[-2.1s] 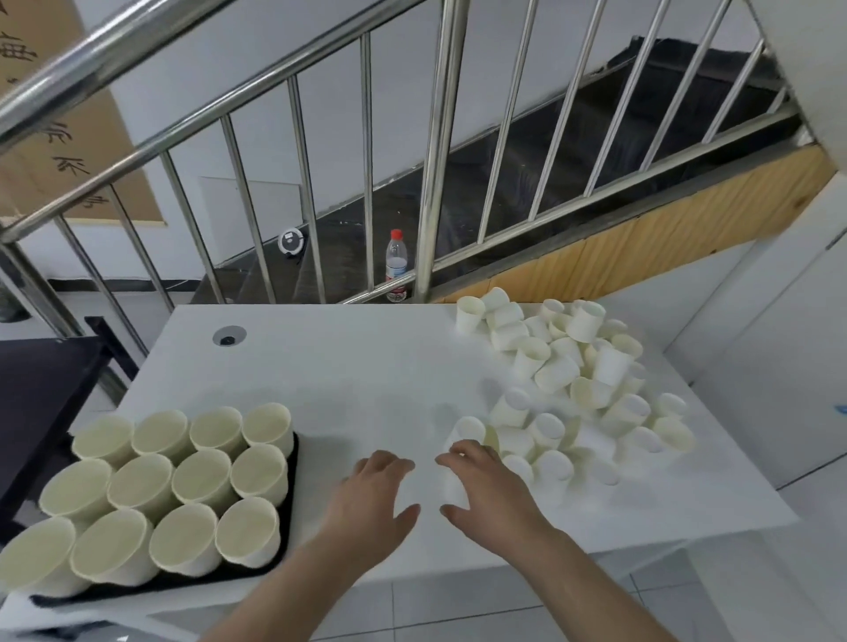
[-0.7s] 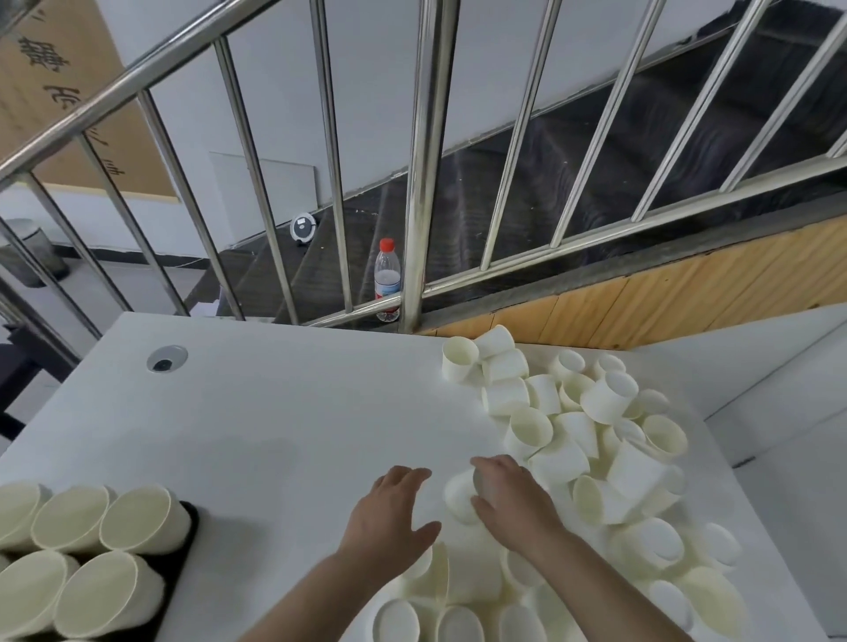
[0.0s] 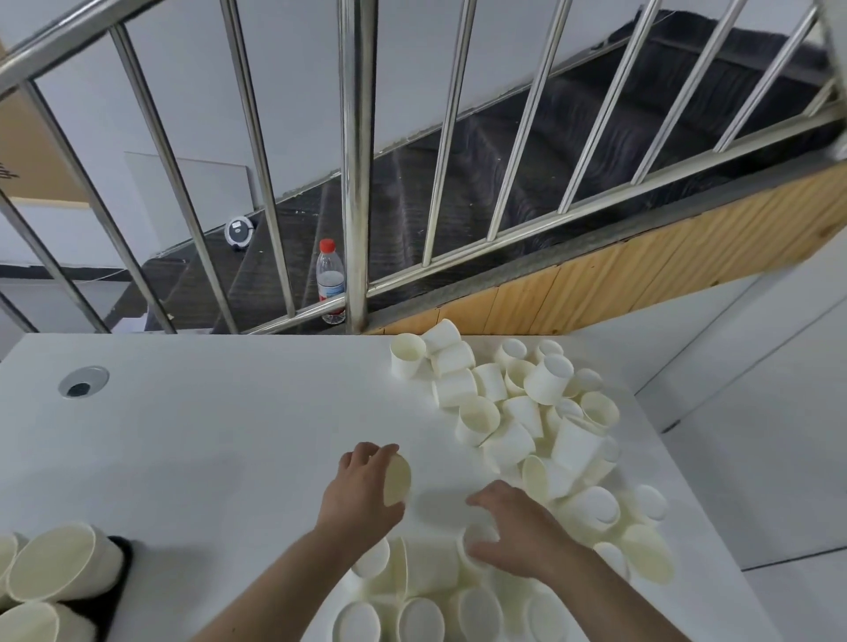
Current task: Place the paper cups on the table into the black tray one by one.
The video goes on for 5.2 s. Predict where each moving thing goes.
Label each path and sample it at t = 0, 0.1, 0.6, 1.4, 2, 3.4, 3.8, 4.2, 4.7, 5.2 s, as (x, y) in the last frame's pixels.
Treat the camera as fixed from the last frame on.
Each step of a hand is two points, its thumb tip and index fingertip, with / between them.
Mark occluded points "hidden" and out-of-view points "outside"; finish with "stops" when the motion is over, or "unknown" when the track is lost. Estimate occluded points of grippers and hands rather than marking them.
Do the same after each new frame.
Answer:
white paper cup: (393, 479) (393, 483) (390, 493) hidden hidden (358, 501) (252, 622) outside outside outside
white paper cup: (478, 548) (478, 548) (475, 530) (444, 466) (452, 478) (431, 495) (341, 599) outside outside outside
left hand: (405, 494)/(397, 434) (403, 499)/(395, 440) (400, 514)/(392, 453) (450, 487)/(432, 423) (427, 500)/(419, 432) (369, 517)/(363, 451) outside/(257, 565) outside outside outside
right hand: (468, 537)/(463, 490) (474, 556)/(466, 500) (476, 539)/(463, 496) (477, 455)/(467, 450) (470, 477)/(459, 462) (416, 513)/(417, 449) (323, 636)/(312, 545) outside outside outside

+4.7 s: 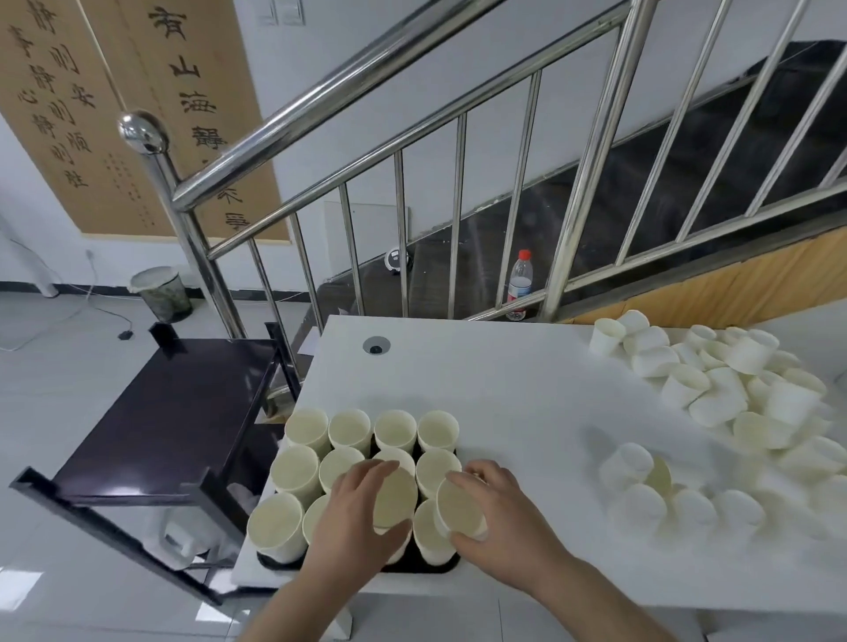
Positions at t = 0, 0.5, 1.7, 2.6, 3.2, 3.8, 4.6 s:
white paper cup: (393, 499) (389, 520) (373, 527) stops
white paper cup: (459, 506) (433, 524) (431, 534) stops
white paper cup: (627, 466) (627, 466) (627, 466) (627, 466) (635, 464) (650, 399) (613, 436)
left hand: (408, 520)/(399, 459) (399, 534)/(396, 468) (481, 502)/(473, 463) (687, 478)/(674, 444) (642, 464)/(638, 436) (655, 408)/(633, 384) (625, 445)/(608, 403)
right hand: (451, 524)/(443, 464) (424, 533)/(419, 477) (501, 504)/(497, 455) (735, 486)/(724, 446) (693, 436)/(678, 409) (682, 396)/(675, 400) (667, 432)/(660, 423)

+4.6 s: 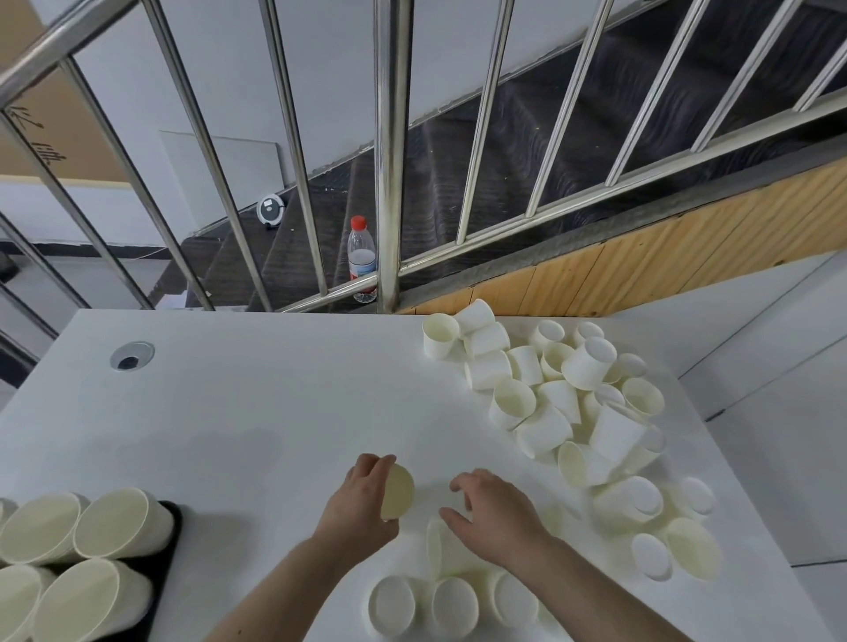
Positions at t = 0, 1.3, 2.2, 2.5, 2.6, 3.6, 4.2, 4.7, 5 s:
white paper cup: (394, 491) (400, 501) (361, 533) outside outside outside outside stops
white paper cup: (453, 547) (449, 496) (440, 521) (377, 616) outside outside outside outside outside
left hand: (397, 511)/(393, 447) (408, 522)/(408, 454) (363, 562)/(364, 487) outside/(278, 605) outside outside outside outside outside
right hand: (438, 502)/(447, 477) (446, 497)/(452, 452) (433, 551)/(420, 474) outside/(349, 573) outside/(318, 602) outside outside outside outside

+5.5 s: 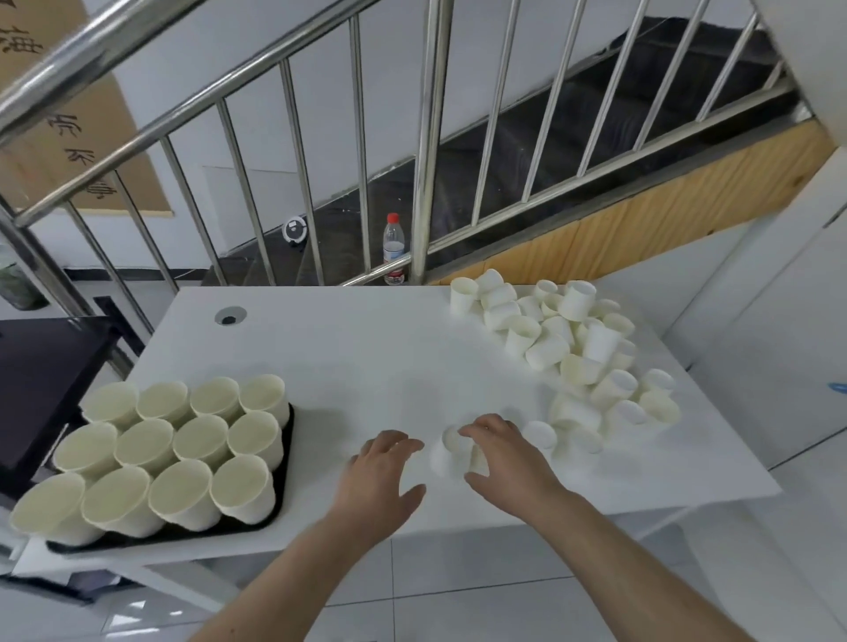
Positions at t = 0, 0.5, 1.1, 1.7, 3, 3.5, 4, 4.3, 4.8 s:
white paper cup: (451, 451) (456, 452) (446, 426) (439, 415) hidden (446, 422) (445, 413) (435, 411) (386, 457)
white paper cup: (505, 448) (505, 448) (505, 448) (505, 448) (479, 398) (479, 422) (474, 420) (471, 413) (433, 445)
left hand: (424, 477)/(423, 432) (443, 445)/(440, 400) (452, 433)/(430, 387) (448, 417)/(443, 376) (489, 412)/(480, 366) (456, 439)/(445, 389) (448, 423)/(447, 384) (439, 421)/(436, 379) (394, 472)/(386, 415)
right hand: (466, 466)/(456, 423) (467, 456)/(452, 417) (453, 411)/(452, 387) (485, 436)/(481, 403) (483, 382)/(482, 378) (502, 412)/(493, 415) (478, 430)/(462, 394) (473, 422)/(460, 381) (436, 460)/(412, 407)

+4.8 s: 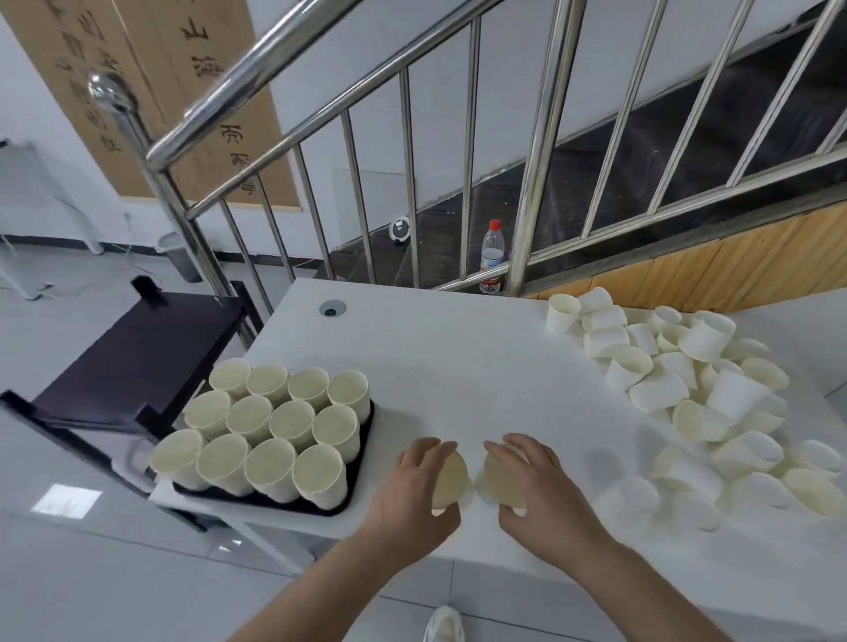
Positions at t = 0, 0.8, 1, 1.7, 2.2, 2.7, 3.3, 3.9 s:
white paper cup: (449, 481) (229, 394) (200, 366) (216, 363) (227, 371) stops
white paper cup: (502, 478) (295, 401) (261, 380) (255, 368) (261, 379) stops
left hand: (455, 498)/(455, 436) (239, 409)/(238, 359) (211, 379)/(209, 334) (223, 371)/(224, 332) (233, 377)/(237, 349) (239, 373)/(245, 341) (344, 413)/(356, 375) (509, 480)/(518, 438)
right hand: (502, 496)/(484, 433) (284, 417)/(276, 366) (253, 392)/(248, 345) (245, 374)/(249, 336) (246, 382)/(262, 352) (248, 378)/(267, 346) (365, 409)/(377, 373) (560, 494)/(569, 450)

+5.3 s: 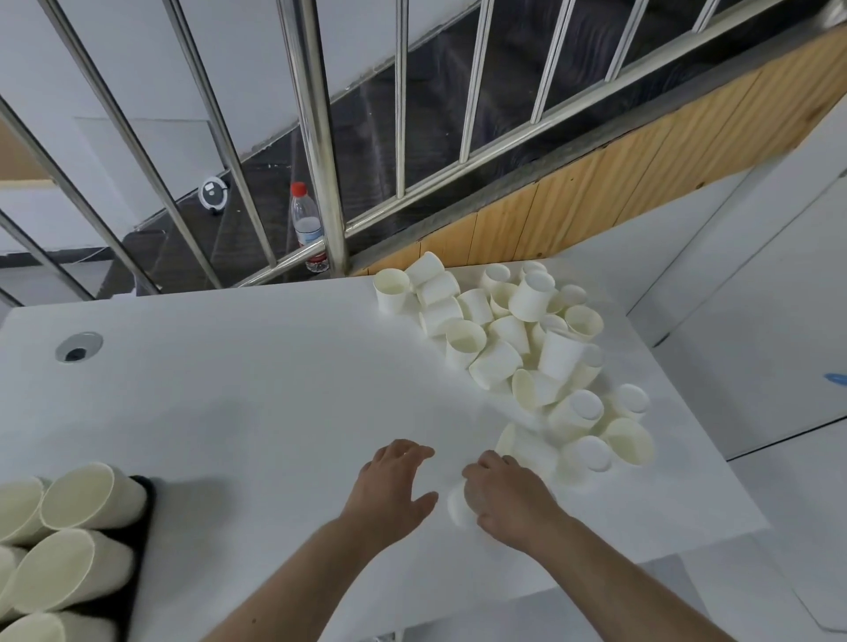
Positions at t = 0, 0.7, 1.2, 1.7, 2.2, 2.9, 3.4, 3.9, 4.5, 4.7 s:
white paper cup: (466, 502) (437, 470) (432, 485) (445, 479) (436, 477) (426, 476) (418, 471) (358, 563) outside outside
white paper cup: (523, 519) (523, 519) (514, 502) (485, 460) (480, 470) (470, 475) (467, 473) (428, 547) outside outside
left hand: (437, 487)/(433, 439) (445, 489)/(444, 424) (443, 507)/(438, 438) (489, 489)/(466, 417) (479, 497)/(471, 422) (423, 493)/(433, 435) (414, 488)/(428, 430) (359, 586)/(366, 506) outside/(160, 625) outside
right hand: (479, 502)/(463, 464) (491, 473)/(503, 446) (519, 502)/(511, 463) (510, 445)/(495, 445) (501, 462)/(487, 447) (453, 493)/(466, 431) (464, 488)/(459, 432) (422, 565)/(415, 490) outside/(212, 607) outside

